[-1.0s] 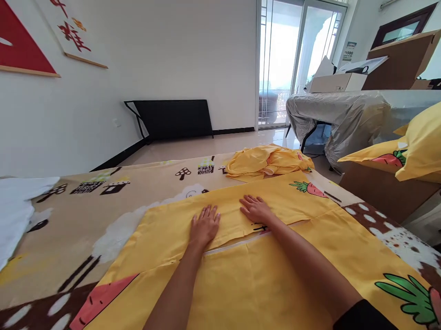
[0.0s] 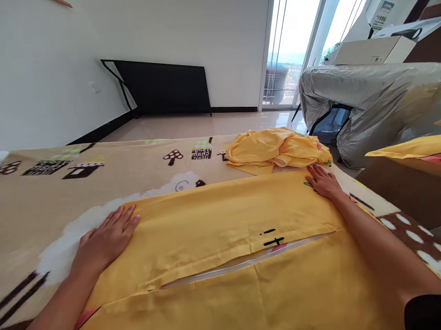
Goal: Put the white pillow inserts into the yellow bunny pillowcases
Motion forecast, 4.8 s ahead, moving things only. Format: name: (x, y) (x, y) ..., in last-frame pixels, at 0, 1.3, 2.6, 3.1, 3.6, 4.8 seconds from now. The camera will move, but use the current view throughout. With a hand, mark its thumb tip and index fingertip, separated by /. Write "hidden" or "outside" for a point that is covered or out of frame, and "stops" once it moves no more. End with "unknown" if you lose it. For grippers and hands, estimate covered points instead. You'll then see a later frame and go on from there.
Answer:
yellow bunny pillowcase: (238, 257) (236, 257) (265, 269) (275, 269) (282, 265) (264, 254)
left hand: (133, 217)/(132, 206) (179, 227)/(187, 213) unknown
right hand: (307, 176)/(308, 166) (291, 204)/(288, 193) (285, 244)/(276, 228) outside/(243, 299) outside/(234, 292) unknown

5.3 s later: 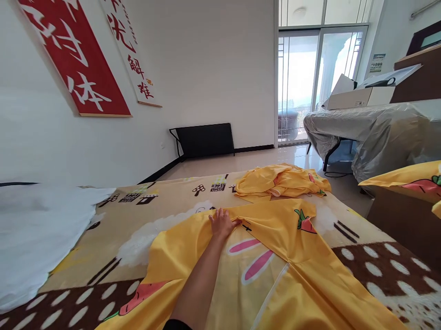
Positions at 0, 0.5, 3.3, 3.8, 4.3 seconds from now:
yellow bunny pillowcase: (258, 275) (251, 275) (241, 281) stops
white pillow insert: hidden outside hidden outside (201, 136)
left hand: (241, 217)/(229, 212) (188, 221)/(185, 217) unknown

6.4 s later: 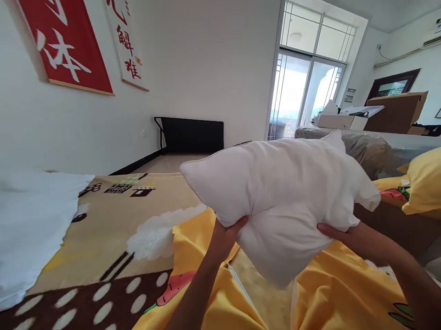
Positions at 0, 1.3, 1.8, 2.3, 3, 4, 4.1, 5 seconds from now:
white pillow insert: (286, 197) (291, 212) (294, 212) (296, 206) (340, 213) (337, 223) (336, 221) (336, 217)

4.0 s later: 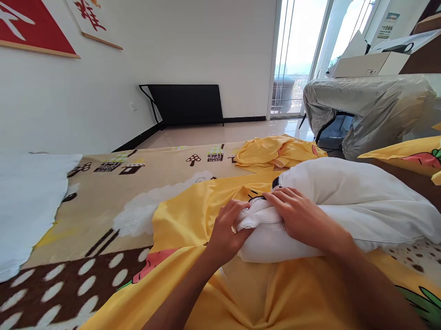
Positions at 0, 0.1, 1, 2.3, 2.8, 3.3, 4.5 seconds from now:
yellow bunny pillowcase: (255, 280) (255, 280) (255, 280) hidden (234, 287) (223, 285) (231, 300)
white pillow insert: (334, 206) (333, 204) (334, 199) (313, 214) (312, 212) (311, 211) (324, 215)
left hand: (255, 222)/(253, 208) (253, 220)/(253, 210) (248, 223)/(259, 219) unknown
right hand: (283, 209)/(265, 201) (286, 214)/(267, 201) (281, 222)/(270, 191) (260, 233)/(269, 221) (263, 229)/(272, 223) (269, 226)/(266, 210) (265, 235)/(260, 232)

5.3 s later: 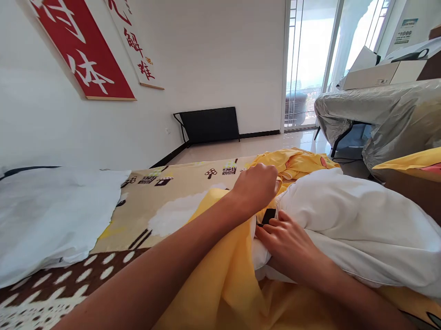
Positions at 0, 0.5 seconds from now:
yellow bunny pillowcase: (224, 270) (235, 268)
right hand: (270, 246)/(261, 244) (260, 250)/(256, 232)

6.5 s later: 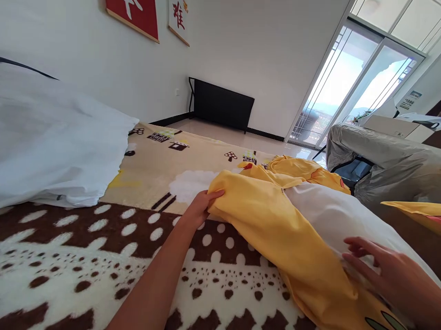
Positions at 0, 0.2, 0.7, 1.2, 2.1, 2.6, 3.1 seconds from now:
yellow bunny pillowcase: (283, 229) (274, 224) (293, 212) (295, 210) (303, 212) stops
left hand: (228, 192)/(228, 192) (229, 193)/(230, 192) (224, 187)/(232, 184) (241, 195)/(237, 193) (246, 192)/(242, 185) (255, 199)/(249, 192) (249, 194)/(243, 198)
right hand: (340, 250)/(340, 245) (256, 212)/(262, 218) (254, 194)/(255, 199) (251, 196)/(258, 210) (262, 189)/(258, 190) (258, 196)/(263, 203) (262, 185)/(265, 191)

